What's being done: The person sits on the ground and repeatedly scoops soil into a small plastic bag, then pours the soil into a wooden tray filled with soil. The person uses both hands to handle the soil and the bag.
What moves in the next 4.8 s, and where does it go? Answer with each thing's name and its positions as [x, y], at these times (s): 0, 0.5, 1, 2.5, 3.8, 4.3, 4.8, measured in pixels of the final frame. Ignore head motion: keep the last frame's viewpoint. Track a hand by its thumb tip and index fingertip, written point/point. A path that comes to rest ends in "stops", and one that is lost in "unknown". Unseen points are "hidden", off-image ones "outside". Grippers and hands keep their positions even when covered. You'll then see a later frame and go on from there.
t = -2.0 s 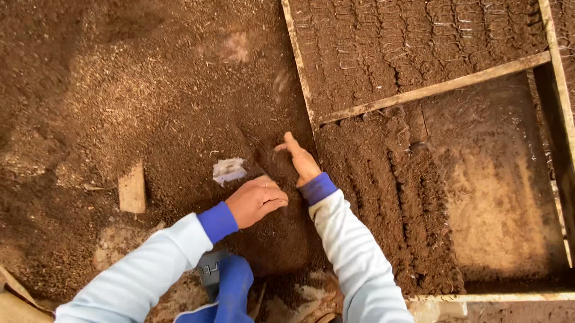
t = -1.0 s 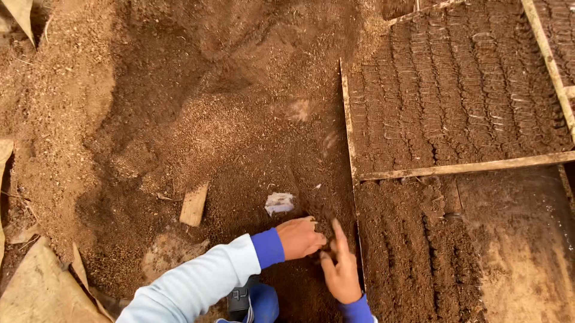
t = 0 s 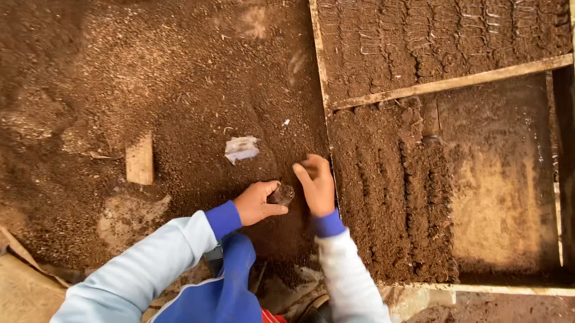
small clear plastic bag: [281, 194] [300, 192] hidden [432, 136] stops
left hand: [288, 206]/[283, 184] [295, 204]/[304, 153] [282, 197]/[289, 176] [287, 211]/[276, 206] [288, 192]/[292, 192] [300, 194]/[300, 193] [292, 199]/[291, 193]
right hand: [295, 165]/[307, 157] [302, 201]/[301, 183] [413, 141]/[420, 135] [297, 213]/[297, 203] [326, 116]/[299, 123] [328, 131]/[320, 153] [298, 130]/[296, 133]

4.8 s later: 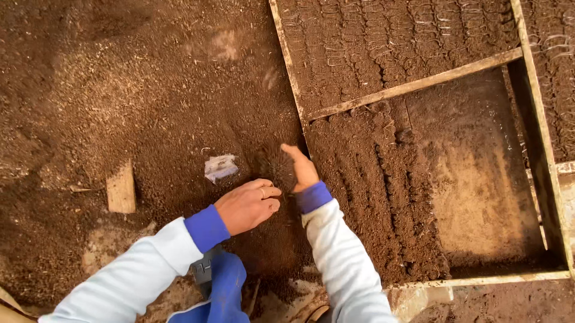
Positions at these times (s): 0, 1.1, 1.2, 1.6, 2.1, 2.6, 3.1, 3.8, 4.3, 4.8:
small clear plastic bag: hidden [265, 214] [270, 214] [267, 210] [276, 206] hidden hidden hidden hidden hidden
small clear plastic bag: hidden hidden hidden hidden hidden hidden [240, 176] [252, 185] [242, 195] [236, 184]
small clear plastic bag: hidden hidden hidden hidden hidden hidden hidden [278, 149] [269, 154] [256, 201]
left hand: [276, 210]/[275, 205] [270, 224]/[272, 214] [270, 225]/[267, 202] [267, 219]/[263, 196] [274, 212]/[274, 167] [226, 168]/[220, 165] [228, 168]/[234, 163] [255, 191]/[253, 194] [246, 190]/[249, 176] [234, 176]/[224, 177]
right hand: [276, 143]/[276, 146] [267, 210]/[267, 211] [291, 179]/[299, 172] [276, 185]/[285, 175] [281, 217]/[280, 192] [405, 139]/[400, 129] [262, 126]/[272, 95] [291, 175]/[294, 171] [269, 158]/[272, 160] [294, 185]/[305, 165]

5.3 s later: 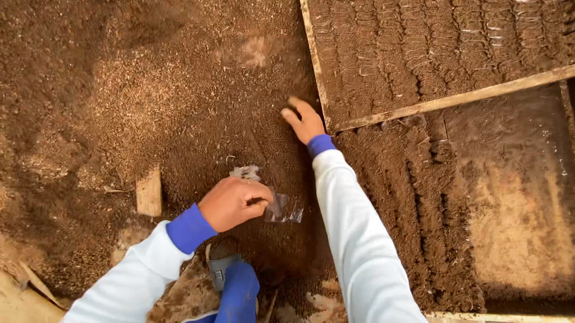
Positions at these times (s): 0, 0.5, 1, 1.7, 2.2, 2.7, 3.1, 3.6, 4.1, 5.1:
small clear plastic bag: hidden hidden hidden [283, 223] [280, 219] [439, 138] hidden hidden hidden hidden
small clear plastic bag: [277, 207] [277, 207] hidden hidden hidden hidden hidden [276, 217] [257, 212] hidden
left hand: [264, 201]/[277, 198] [301, 202]/[300, 202] [296, 211]/[294, 205] [289, 241]/[278, 212] [290, 229]/[278, 213] [286, 229]/[287, 182] [267, 217]/[275, 191] [281, 229]/[274, 208] [256, 198]/[262, 199] [297, 219]/[297, 219]
right hand: [281, 111]/[290, 97] [321, 142]/[313, 131] [305, 144]/[291, 139] [294, 206]/[294, 191] [299, 203]/[288, 195] [440, 140]/[434, 132] [416, 153]/[420, 124] [271, 229]/[281, 228] [262, 122]/[269, 115] [325, 167]/[300, 171]

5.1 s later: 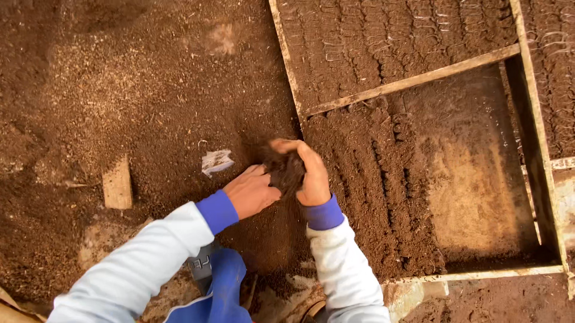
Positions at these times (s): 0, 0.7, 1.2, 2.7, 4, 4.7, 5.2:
small clear plastic bag: hidden hidden hidden hidden [287, 203] [267, 201] [275, 207]
left hand: [277, 198]/[278, 199] [282, 201]/[284, 195] [272, 201]/[269, 199] [268, 210]/[277, 173] [292, 222]/[277, 177] [262, 194]/[265, 188] [269, 201]/[276, 200]
right hand: [301, 142]/[277, 148] [282, 134]/[299, 128] [281, 195]/[282, 167] [399, 111]/[393, 105] [307, 195]/[300, 195] [302, 187]/[308, 172] [289, 136]/[282, 130]

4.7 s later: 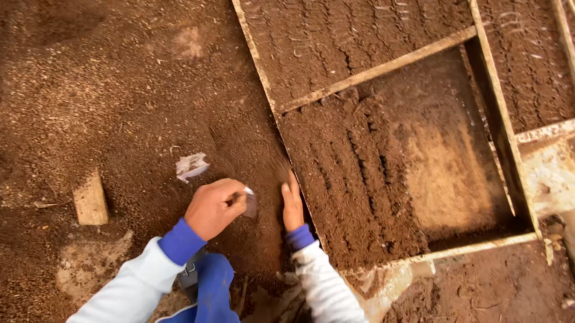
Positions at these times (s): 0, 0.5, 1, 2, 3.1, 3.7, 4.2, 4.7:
left hand: [244, 196]/[245, 190] [251, 203]/[258, 201] [261, 198]/[262, 197] [251, 209]/[250, 205] [262, 212]/[260, 212] [196, 176]/[197, 171] [189, 180]/[188, 174] [248, 187]/[248, 191]
right hand: [285, 185]/[291, 170] [268, 136]/[261, 131] [267, 123]/[248, 137] [254, 175]/[255, 137] [256, 210]/[242, 202] [376, 102]/[366, 89] [375, 104]/[371, 101] [239, 130]/[241, 129]

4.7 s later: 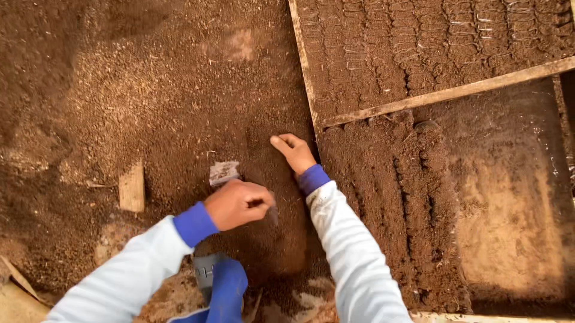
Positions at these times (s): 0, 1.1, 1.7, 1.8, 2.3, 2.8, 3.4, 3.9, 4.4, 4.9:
small clear plastic bag: [272, 211] hidden hidden hidden [261, 228] [266, 217] [361, 184] hidden hidden hidden
small clear plastic bag: hidden hidden hidden hidden hidden hidden hidden hidden [263, 224] [251, 200]
left hand: [271, 202]/[271, 207] [278, 218]/[275, 215] [276, 225]/[277, 222] [278, 221]/[280, 219] [269, 241]/[272, 215] [270, 230]/[264, 208] [277, 227]/[274, 177] [281, 221]/[278, 177] [280, 243]/[276, 203] [237, 203]/[243, 194]
right hand: [272, 138]/[275, 136] [290, 147]/[287, 145] [304, 187]/[291, 178] [298, 213]/[298, 185] [271, 202]/[276, 199] [275, 182]/[277, 180] [365, 184]/[357, 180] [418, 129]/[419, 120] [266, 225]/[266, 228] [277, 113]/[279, 85]

